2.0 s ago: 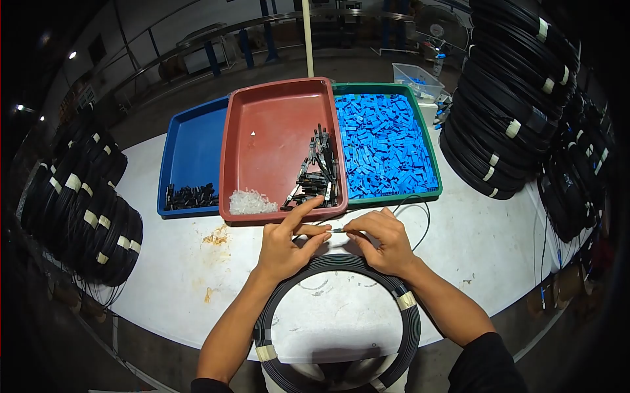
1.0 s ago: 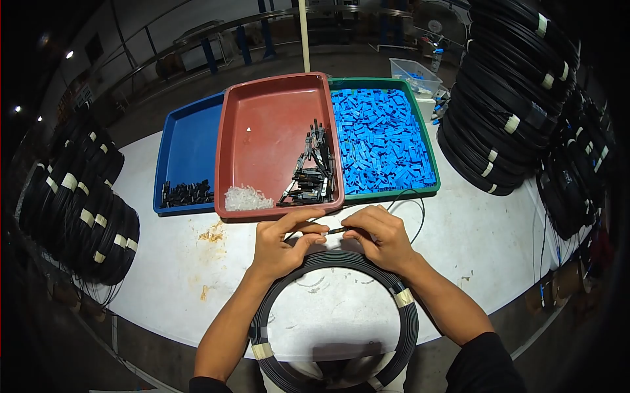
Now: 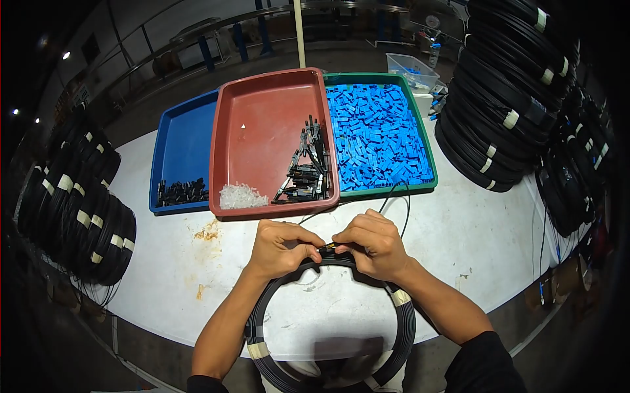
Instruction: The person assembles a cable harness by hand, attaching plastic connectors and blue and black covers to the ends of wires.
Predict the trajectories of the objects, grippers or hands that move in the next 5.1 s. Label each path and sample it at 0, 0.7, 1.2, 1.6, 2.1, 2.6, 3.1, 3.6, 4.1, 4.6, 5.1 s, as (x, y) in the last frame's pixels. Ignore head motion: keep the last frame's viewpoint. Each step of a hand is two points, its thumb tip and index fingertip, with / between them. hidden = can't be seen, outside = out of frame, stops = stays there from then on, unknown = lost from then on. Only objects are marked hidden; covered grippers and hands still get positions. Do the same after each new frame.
black connector on cable end: (331, 246) (329, 247) (328, 249) (329, 246) (329, 244) (330, 235) (359, 200) (383, 181) (384, 180) (382, 180) (379, 183)
left hand: (311, 246)/(320, 242) (306, 245)/(319, 243) (309, 245)/(319, 243) (310, 245)/(319, 243) (315, 244)/(320, 239) (320, 238)/(319, 230) (319, 234)/(316, 214) (332, 205)/(333, 191) (369, 159)/(378, 148) (403, 159)/(413, 152) (391, 143)/(398, 139)
right hand: (336, 249)/(340, 242) (335, 249)/(337, 243) (335, 251)/(337, 244) (337, 250)/(342, 243) (336, 248)/(340, 241) (340, 242)/(337, 231) (367, 206)/(369, 200) (390, 187)/(392, 182) (390, 184)/(392, 182) (389, 185)/(391, 182) (385, 189)/(387, 184)

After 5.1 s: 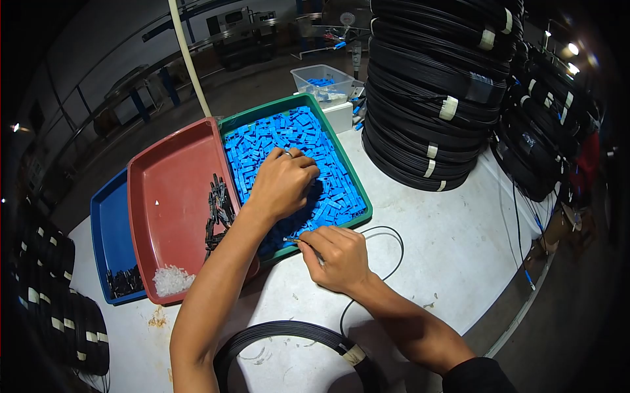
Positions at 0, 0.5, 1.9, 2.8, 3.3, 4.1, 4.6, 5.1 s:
black connector on cable end: (295, 241) (296, 242) (289, 245) (285, 252) (259, 288) (245, 312) (243, 324) (245, 325)
blue plastic connector cover: hidden hidden hidden (299, 177) (214, 297) hidden hidden hidden
left hand: (304, 183)/(311, 176) (326, 195)/(332, 190) (317, 176)/(321, 171) (302, 183)/(295, 172) (223, 302)/(215, 291) (234, 317)/(231, 306) (234, 324)/(232, 314) (235, 326)/(234, 316)
right hand: (304, 245)/(304, 239) (304, 246)/(304, 241) (298, 249)/(300, 245) (294, 255)/(297, 249) (271, 291)/(267, 283) (261, 317)/(250, 307) (256, 334)/(245, 322) (256, 336)/(247, 324)

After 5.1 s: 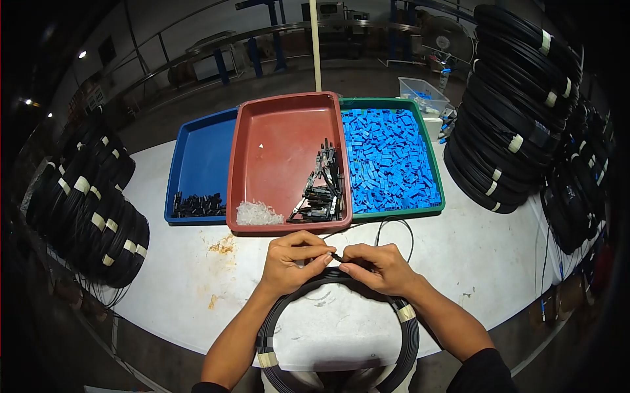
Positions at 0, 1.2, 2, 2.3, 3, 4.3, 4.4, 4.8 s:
black connector on cable end: (338, 257) (348, 243) (346, 253) (346, 253) (346, 265) (347, 261) stops
blue plastic connector cover: hidden (322, 245) (330, 256) (330, 255) (331, 269) hidden hidden hidden
left hand: (327, 258)/(333, 247) (323, 251)/(313, 213) (331, 262)/(329, 232) (332, 260)/(331, 246) (336, 272)/(333, 262) (335, 265)/(337, 257) (337, 265)/(339, 257) (338, 269)/(348, 261)
right hand: (344, 270)/(340, 257) (365, 245)/(366, 237) (352, 257)/(355, 249) (353, 259)/(357, 250) (355, 265)/(354, 260) (348, 266)/(352, 257) stops

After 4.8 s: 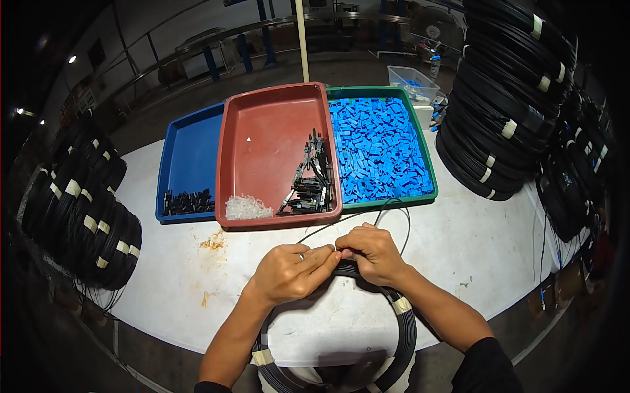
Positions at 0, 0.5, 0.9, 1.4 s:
left hand: (328, 262)/(338, 252) (330, 255)/(333, 254) (325, 254)/(319, 216) (327, 253)/(319, 216)
right hand: (339, 254)/(339, 248) (339, 254)/(340, 245) (352, 249)/(343, 239) (355, 250)/(341, 241)

